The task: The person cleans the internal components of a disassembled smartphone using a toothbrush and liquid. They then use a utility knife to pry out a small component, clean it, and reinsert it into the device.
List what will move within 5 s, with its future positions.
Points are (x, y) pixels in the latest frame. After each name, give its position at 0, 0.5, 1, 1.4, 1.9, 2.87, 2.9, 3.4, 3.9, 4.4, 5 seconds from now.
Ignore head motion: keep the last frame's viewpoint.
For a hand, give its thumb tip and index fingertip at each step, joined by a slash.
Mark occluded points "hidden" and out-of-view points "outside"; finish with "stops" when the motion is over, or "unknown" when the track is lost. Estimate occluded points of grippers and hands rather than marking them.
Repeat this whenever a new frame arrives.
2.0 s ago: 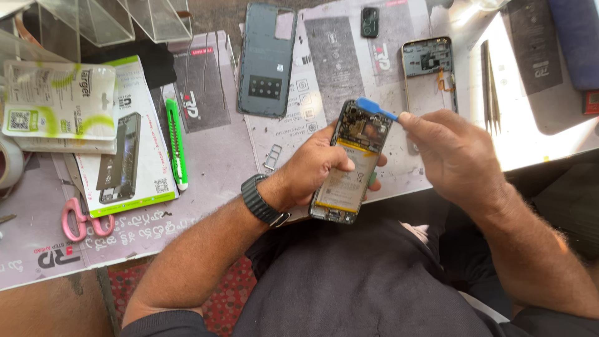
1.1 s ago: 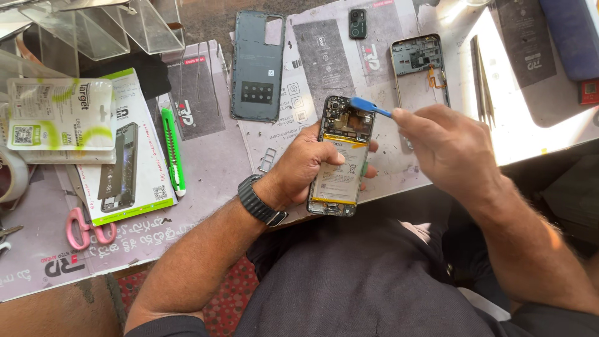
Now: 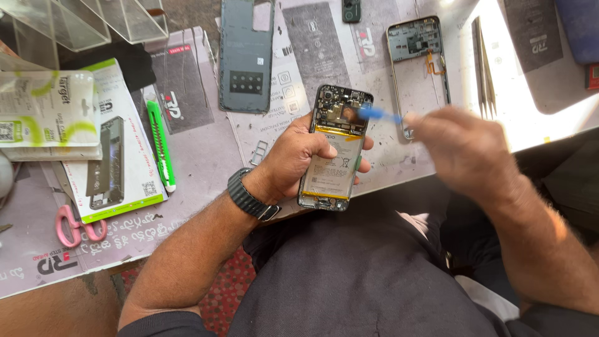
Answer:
blue toothbrush: (402, 121) (404, 125) (378, 139) (364, 136) (375, 132) (399, 113) (399, 113) (378, 102) (382, 130) (375, 137) (376, 140)
left hand: (329, 152)/(357, 118) (331, 153)/(359, 119) (335, 160)/(362, 121) stops
right hand: (413, 132)/(407, 122) (415, 134)/(409, 125) (398, 142)/(381, 132) (383, 143)/(371, 131) (389, 131)/(378, 126) (404, 121)/(396, 106) (404, 120)/(397, 105) (396, 114)/(383, 99) (396, 131)/(386, 120) (387, 136)/(377, 133) (393, 141)/(382, 133)

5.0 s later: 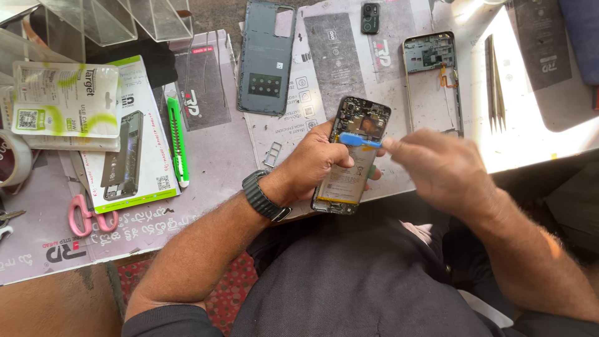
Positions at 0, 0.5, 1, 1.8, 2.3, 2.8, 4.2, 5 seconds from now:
blue toothbrush: (385, 145) (389, 131) (405, 114) (416, 117) (414, 130) (413, 135) (389, 129) (403, 114)
right hand: (402, 146)/(390, 138) (406, 135)/(396, 124) (410, 125)/(405, 107) (424, 126)/(421, 114) (428, 136)/(421, 131) (428, 135)/(420, 127) (402, 136)/(392, 123) (407, 127)/(397, 116)

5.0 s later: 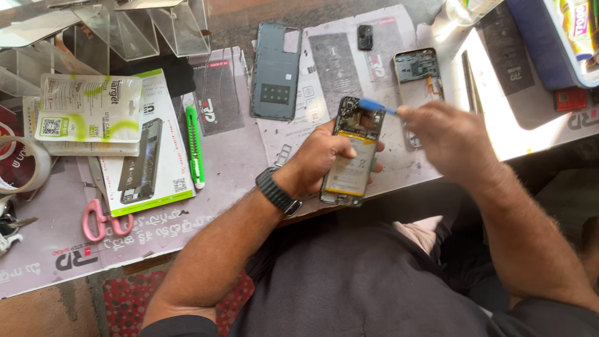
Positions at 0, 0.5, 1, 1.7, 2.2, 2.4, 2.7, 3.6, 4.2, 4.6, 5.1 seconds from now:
opened smartphone with exposed battery: (352, 152) (350, 151) (356, 151) (351, 169) (353, 147) (351, 148) (353, 152) (355, 157) (349, 156) (359, 155) (361, 156)
blue toothbrush: (400, 113) (390, 122) (495, 107) (502, 100) stops
left hand: (350, 153)/(372, 125) (346, 152)/(368, 124) (354, 153)/(374, 128) (358, 169)/(368, 153) (225, 151)/(215, 133) (284, 191)/(271, 147) (313, 226)/(295, 155) (360, 190)/(348, 140) (347, 186)/(353, 137) (349, 183)/(364, 140) (343, 179)/(372, 141)
right hand: (407, 118)/(398, 108) (411, 129)/(399, 120) (500, 109)/(500, 95) (382, 151)/(381, 126) (378, 125)/(374, 119) (372, 128)/(371, 116) (371, 131)/(375, 116) (379, 137)/(398, 130) (486, 127)/(496, 125) (490, 128)/(490, 119) (540, 109)/(547, 103)

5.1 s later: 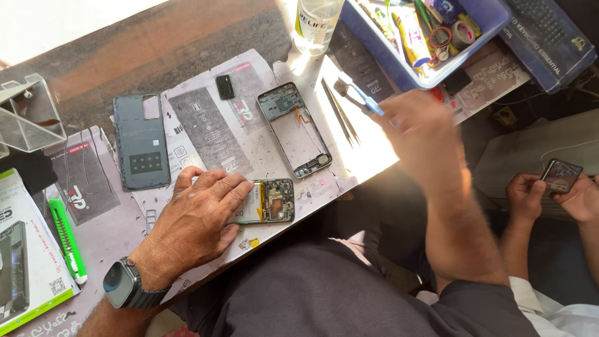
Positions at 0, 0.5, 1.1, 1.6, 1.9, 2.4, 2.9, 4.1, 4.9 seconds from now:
opened smartphone with exposed battery: (245, 201) (251, 189) (247, 184) (247, 190) stops
green utility knife: (67, 240) (67, 240) (67, 240) (67, 240) (67, 240) (67, 240) (67, 240) (67, 240) (44, 243)
small yellow and black packet: (379, 23) (379, 23) (379, 23) (379, 23) (379, 23) (379, 23) outside hidden hidden
yellow glue tube: (412, 36) (412, 36) (412, 36) (412, 36) (431, 28) (447, 33) (463, 38) hidden hidden
left hand: (235, 229)/(251, 184) (224, 207)/(251, 179) (268, 232)/(248, 189) (245, 234)/(213, 202) (244, 231)/(216, 200) (236, 240)/(208, 205) (230, 242)/(200, 210) (249, 236)/(217, 201) (75, 260)/(43, 263)
right hand: (377, 115)/(381, 109) (308, 199)/(309, 190) (347, 130)/(350, 122) outside (422, 16)/outside (433, 10)/outside (430, 12)/outside unknown

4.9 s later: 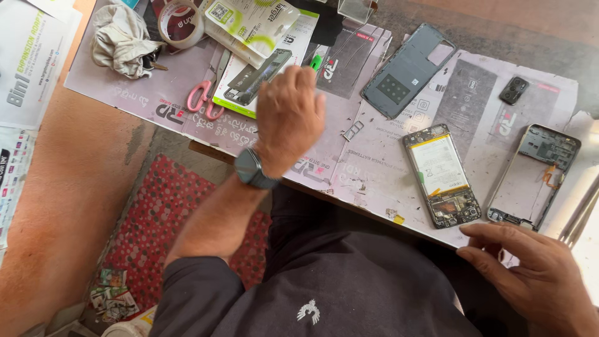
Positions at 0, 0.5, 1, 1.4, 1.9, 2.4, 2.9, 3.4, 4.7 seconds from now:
opened smartphone with exposed battery: (441, 176) (441, 176) (441, 176) (465, 184) (460, 188) (459, 188) (477, 197) (455, 177) (440, 171)
green utility knife: (314, 67) (358, 105) (580, 220) (560, 231) (560, 266) (575, 266) (579, 237) (551, 231) (548, 223)
left hand: (328, 99)/(317, 82) (356, 114)/(359, 81) (439, 198)/(458, 155) (453, 192)/(505, 189) (461, 189)/(518, 196) (459, 198)/(528, 206) (474, 203)/(549, 178) (478, 172)/(481, 159) (455, 183)/(465, 165)
right hand: (466, 252)/(469, 225) (434, 235)/(455, 199) (573, 234)/(553, 218) (561, 255)/(559, 231) (575, 284)/(553, 269) (544, 266)/(553, 261) (524, 237)/(526, 222) (505, 233)/(508, 211) (514, 221)/(561, 225)

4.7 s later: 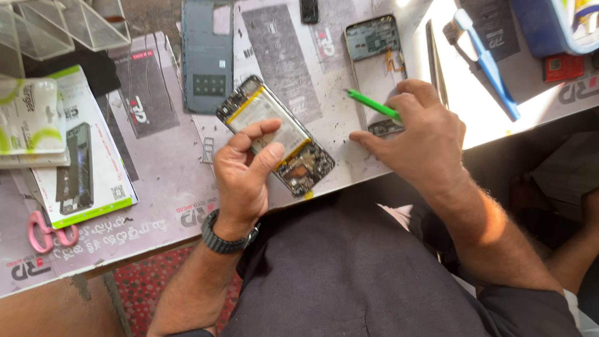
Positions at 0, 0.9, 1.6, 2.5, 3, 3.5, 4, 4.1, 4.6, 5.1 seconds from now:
opened smartphone with exposed battery: (275, 137) (279, 132) (292, 137) stops
green utility knife: (386, 110) (389, 150) (401, 179) (394, 181) (397, 179) (397, 176) (399, 173) (399, 172) (400, 170) (397, 175)
left hand: (280, 148)/(276, 124) (295, 149)/(284, 121) (299, 167)/(276, 122) (326, 192)/(319, 157) stops
right hand: (360, 131)/(394, 106) (395, 172)/(382, 143) (391, 178)/(389, 161) (381, 182)/(383, 170) (388, 180)/(387, 168) (389, 181)/(387, 168) (394, 177)/(390, 166) (395, 177)/(390, 165) (397, 171)/(389, 163) (393, 179)/(389, 170)

